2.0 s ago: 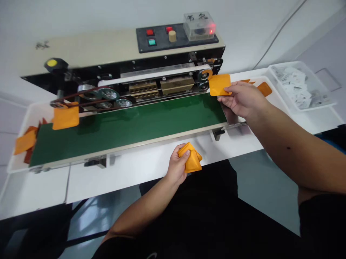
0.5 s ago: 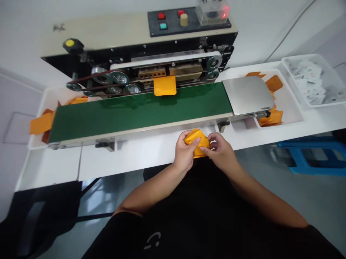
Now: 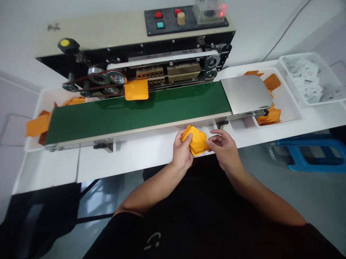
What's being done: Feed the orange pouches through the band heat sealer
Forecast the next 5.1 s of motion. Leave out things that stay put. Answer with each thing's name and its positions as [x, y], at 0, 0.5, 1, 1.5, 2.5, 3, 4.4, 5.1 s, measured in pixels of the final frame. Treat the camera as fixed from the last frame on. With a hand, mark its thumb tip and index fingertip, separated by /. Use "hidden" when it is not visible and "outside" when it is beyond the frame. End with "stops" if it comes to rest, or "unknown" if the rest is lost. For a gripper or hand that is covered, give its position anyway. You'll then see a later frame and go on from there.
orange pouch: [200, 142] [208, 140] [227, 126] [242, 96] [219, 72] [196, 79] stops
orange pouch: hidden hidden hidden hidden hidden hidden [207, 142] [242, 73]
orange pouch: [191, 138] [192, 137] [190, 142] [188, 143] [187, 142] [188, 143] [192, 141] [191, 146]
left hand: [192, 132]/[188, 132] [190, 133]/[186, 131] [188, 138]/[184, 136] [184, 139]/[181, 137] [183, 138]/[180, 136] [186, 138]/[183, 137] [198, 140]/[189, 142] [187, 142]/[181, 145]
right hand: [204, 142]/[210, 135] [206, 143]/[209, 143] [240, 121]/[237, 124] [238, 96]/[239, 100] [224, 73]/[228, 75] [237, 98]/[238, 100] [210, 141]/[210, 141] [246, 85]/[249, 78]

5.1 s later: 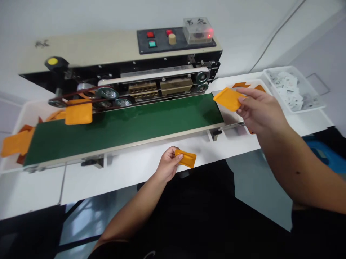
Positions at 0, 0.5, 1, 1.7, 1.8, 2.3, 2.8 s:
orange pouch: [229, 99] [211, 84] [160, 104] stops
orange pouch: [186, 158] [183, 157] [182, 158] [194, 154] [195, 153] [198, 159] [214, 91]
left hand: [182, 154]/[176, 157] [181, 154]/[175, 156] [180, 154]/[174, 157] [192, 153]/[188, 154] [193, 152]/[190, 152] [193, 154]/[192, 152] [183, 154]/[185, 152]
right hand: [235, 99]/[237, 93] [221, 91]/[222, 86] [216, 101]/[221, 96] [196, 158]/[196, 154] [198, 154]/[200, 155] [202, 157]/[202, 155] [229, 99]/[232, 95]

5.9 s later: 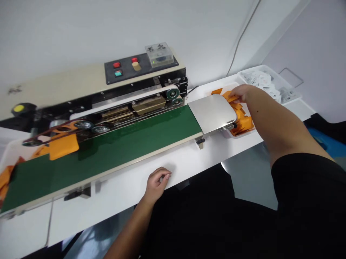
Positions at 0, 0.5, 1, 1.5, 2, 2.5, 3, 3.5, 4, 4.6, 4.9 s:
orange pouch: hidden hidden hidden hidden hidden hidden [179, 169] [181, 170] [197, 101] [186, 103] [176, 108]
orange pouch: [231, 96] [245, 94] [234, 123] [215, 171] [192, 171] [187, 171] [176, 162] [169, 165] [163, 167] [160, 167] [160, 167]
left hand: [168, 174]/[171, 175] [169, 174]/[171, 176] [169, 175]/[171, 177] [203, 178]/[197, 157] [182, 173]/[181, 168] [183, 177]/[185, 169] [175, 171]/[178, 166] unknown
right hand: [228, 95]/[228, 94] [250, 96]/[247, 89] unknown

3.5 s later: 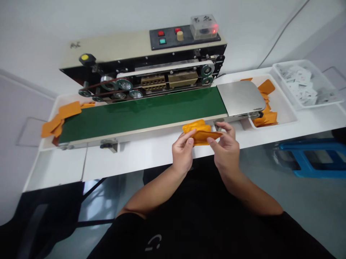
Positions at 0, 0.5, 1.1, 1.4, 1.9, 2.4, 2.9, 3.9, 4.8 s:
orange pouch: [207, 136] [232, 77] [218, 80] [208, 83] [185, 86] stops
orange pouch: hidden [190, 144] [187, 144] [187, 143] [192, 136] [203, 131] [242, 118] [223, 78] [188, 87]
orange pouch: [192, 134] [185, 137] [182, 136] [181, 136] [185, 131] [190, 135] stops
right hand: [208, 137]/[211, 136] [234, 82]/[237, 80] [222, 84]/[224, 81] [217, 81]/[219, 81] [200, 141]/[200, 131] [203, 135]/[206, 133] [244, 117]/[246, 114] [226, 85]/[227, 83] [203, 132]/[202, 129]

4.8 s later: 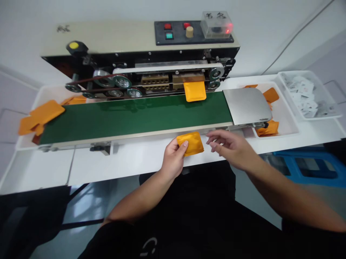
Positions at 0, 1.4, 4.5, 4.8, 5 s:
orange pouch: [190, 144] [217, 138] [186, 79] stops
orange pouch: hidden hidden [287, 89] [285, 104] [265, 107]
left hand: [187, 141]/[188, 139] [201, 140]/[203, 135] [253, 136]/[256, 132] [314, 109]/[283, 97] [287, 109]/[262, 104]
right hand: [208, 143]/[206, 138] [214, 136]/[216, 135] [288, 87]/[289, 85] [317, 97]/[290, 96] [289, 113]/[279, 105]

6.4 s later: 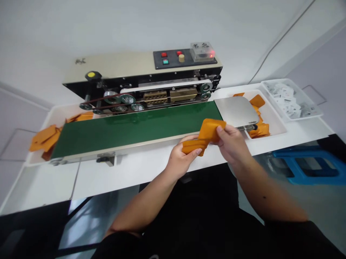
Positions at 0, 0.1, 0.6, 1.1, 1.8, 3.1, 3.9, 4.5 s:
orange pouch: [211, 130] [224, 116] [218, 96] [206, 98] [178, 103] [178, 103] [178, 103] hidden
orange pouch: hidden hidden hidden hidden [198, 144] [219, 96] [193, 101] [193, 101]
orange pouch: [194, 147] [191, 146] [185, 155] [184, 155] [192, 151] [186, 149] [186, 148] [200, 147]
left hand: [202, 148]/[199, 140] [198, 147]/[195, 140] [192, 156]/[191, 151] [192, 157]/[192, 155] [197, 149]/[192, 142] [190, 146]/[184, 144] [186, 145]/[184, 143] [202, 146]/[197, 142]
right hand: [217, 126]/[214, 126] [226, 110]/[223, 112] [220, 100]/[220, 100] [212, 99]/[213, 100] [202, 145]/[202, 146] [220, 99]/[222, 95] [211, 125]/[212, 125] [203, 152]/[206, 153]

